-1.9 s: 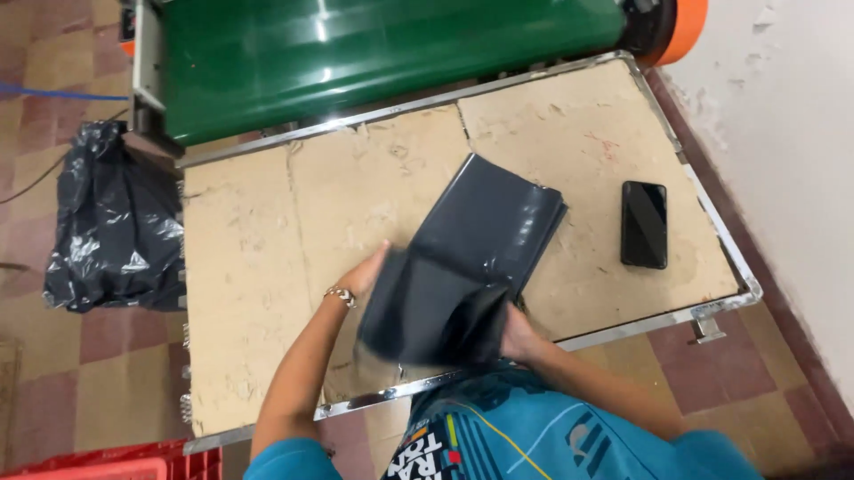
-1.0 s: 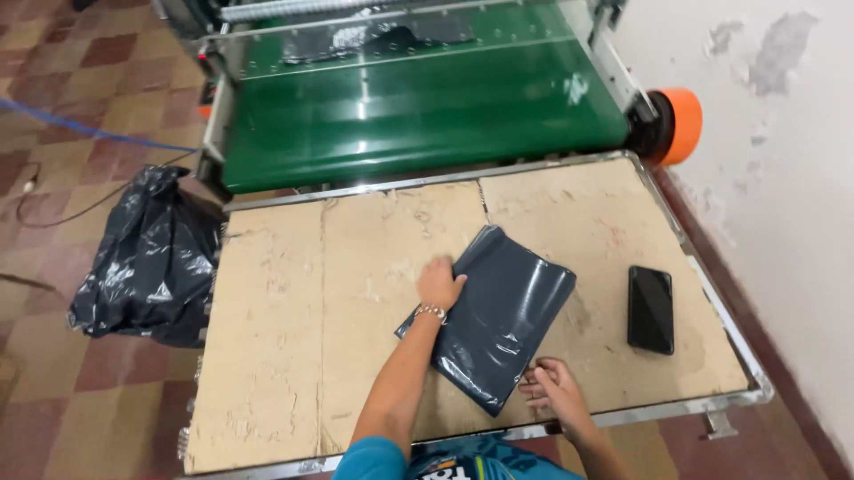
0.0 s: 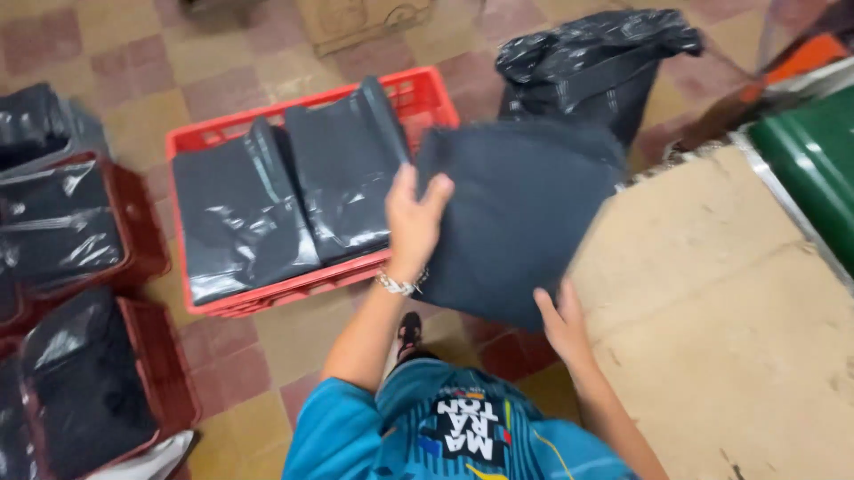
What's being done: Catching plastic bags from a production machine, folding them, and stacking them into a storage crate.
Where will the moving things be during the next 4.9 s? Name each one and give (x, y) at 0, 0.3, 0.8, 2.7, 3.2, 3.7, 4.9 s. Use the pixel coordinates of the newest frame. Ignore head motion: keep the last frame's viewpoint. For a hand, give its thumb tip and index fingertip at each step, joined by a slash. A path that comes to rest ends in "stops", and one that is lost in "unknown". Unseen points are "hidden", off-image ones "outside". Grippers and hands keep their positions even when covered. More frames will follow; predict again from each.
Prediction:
black plastic bag: (514, 220) (342, 146) (351, 154) hidden hidden hidden hidden
left hand: (452, 178)/(420, 165) (290, 103)/(283, 102) (299, 122)/(281, 119) unknown
right hand: (536, 287)/(551, 264) (418, 178)/(423, 170) (412, 177)/(420, 167) unknown

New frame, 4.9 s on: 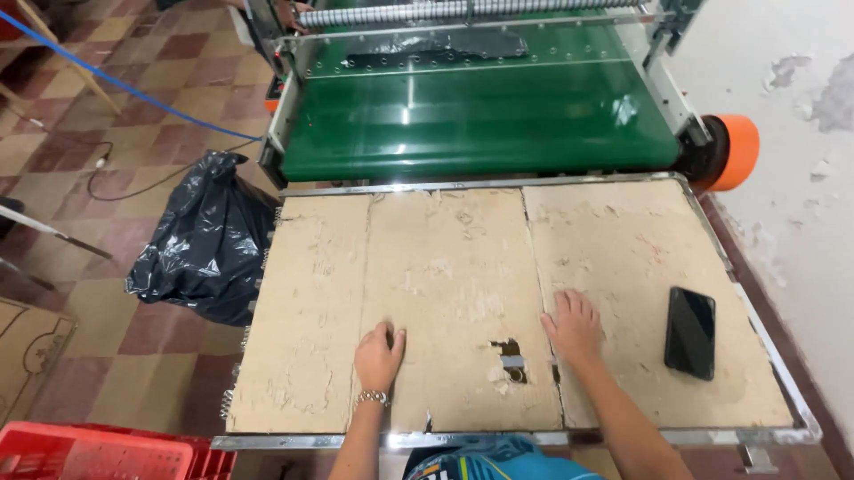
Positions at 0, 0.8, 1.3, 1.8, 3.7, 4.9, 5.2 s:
black plastic bag: (434, 47) (434, 47) (434, 47) (434, 47) (444, 335) (448, 263) (456, 282)
left hand: (402, 331)/(391, 334) (398, 328)/(393, 339) (437, 228)/(432, 232) (428, 180)/(429, 192) (96, 400)/(110, 409) (299, 360)/(295, 378) (302, 386)/(285, 383)
right hand: (545, 313)/(557, 296) (545, 312)/(556, 293) (546, 312)/(559, 295) (543, 317)/(557, 294) outside/(709, 467) (614, 359)/(620, 370) (603, 381)/(617, 370)

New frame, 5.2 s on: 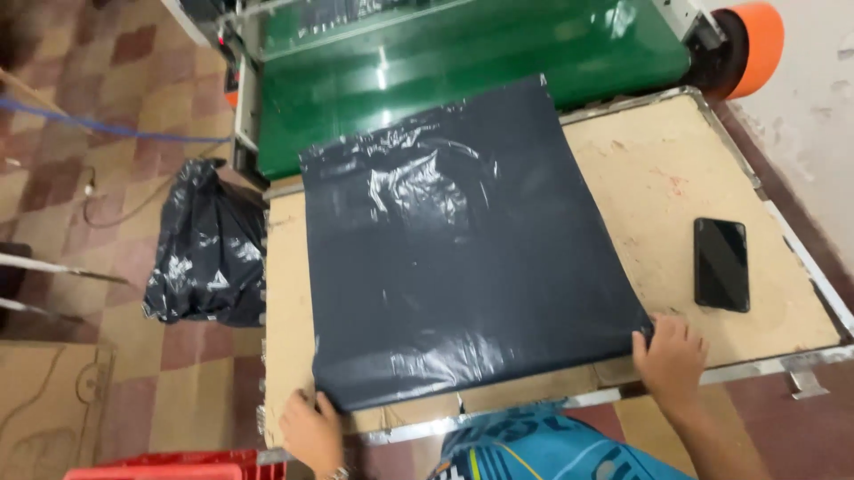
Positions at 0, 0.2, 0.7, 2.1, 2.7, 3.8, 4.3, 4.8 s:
black plastic bag: (460, 253) (457, 250) (447, 239) (446, 232) (461, 256) (443, 255) (458, 285) (458, 285)
left hand: (325, 392)/(309, 392) (438, 370)/(423, 340) (429, 320)/(406, 284) (401, 217)/(392, 191) (284, 251)/(278, 242) (276, 237)/(272, 241) (325, 361)/(327, 354) (446, 335)/(431, 307)
right hand: (629, 334)/(641, 319) (496, 378)/(486, 344) (452, 318)/(446, 284) (548, 142)/(548, 141) (596, 180)/(576, 181) (581, 152)/(573, 154) (598, 296)/(599, 301) (462, 346)/(458, 305)

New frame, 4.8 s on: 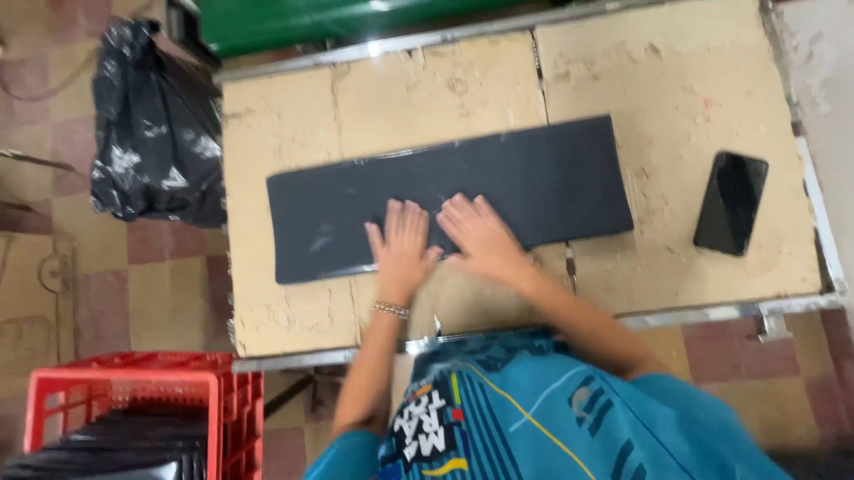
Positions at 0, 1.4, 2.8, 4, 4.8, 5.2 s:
black plastic bag: (450, 197) (451, 201) (521, 225) outside outside outside
left hand: (429, 248)/(415, 217) (363, 275)/(361, 261) (436, 241)/(429, 248) outside outside outside
right hand: (446, 260)/(444, 217) (419, 279)/(411, 237) (556, 285)/(558, 272) outside/(189, 461) outside outside

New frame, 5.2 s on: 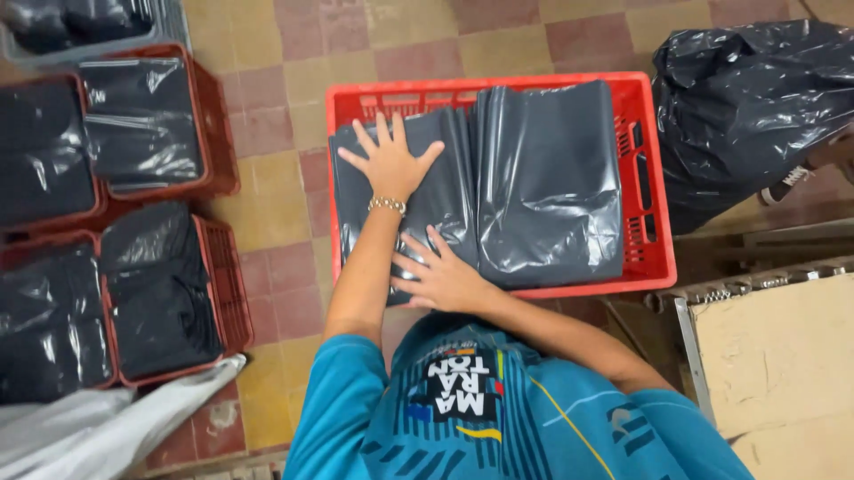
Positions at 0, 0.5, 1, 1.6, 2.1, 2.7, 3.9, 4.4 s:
black plastic bag: (404, 200) (402, 201) (448, 213) hidden hidden hidden hidden hidden
left hand: (439, 147)/(395, 119) (444, 142)/(402, 122) (464, 142)/(415, 115) outside/(746, 479) outside outside outside outside
right hand: (404, 308)/(387, 281) (407, 305)/(385, 271) (490, 325)/(492, 300) outside outside outside outside outside

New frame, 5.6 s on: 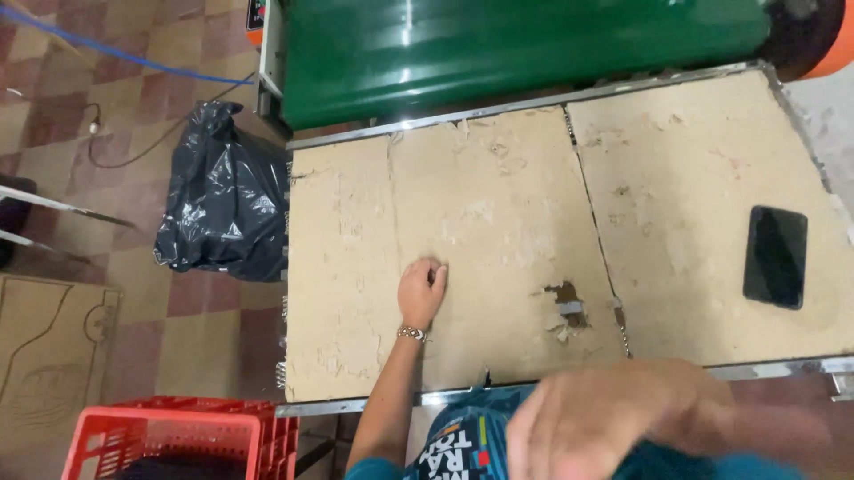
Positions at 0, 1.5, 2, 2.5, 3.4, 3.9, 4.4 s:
black plastic bag: hidden (463, 91) (448, 280) (457, 224) (469, 186) (478, 209) (494, 224)
left hand: (443, 268)/(439, 276) (407, 205)/(399, 199) (318, 443)/(312, 433) (265, 204)/(257, 231) (326, 298)/(327, 307) (317, 327)/(322, 332) (460, 317)/(448, 283)
right hand: (648, 398)/(609, 472) (594, 212)/(634, 181) (715, 324)/(698, 331) (749, 288)/(713, 273) (643, 240)/(660, 223) (669, 277)/(680, 257) (500, 354)/(491, 314)

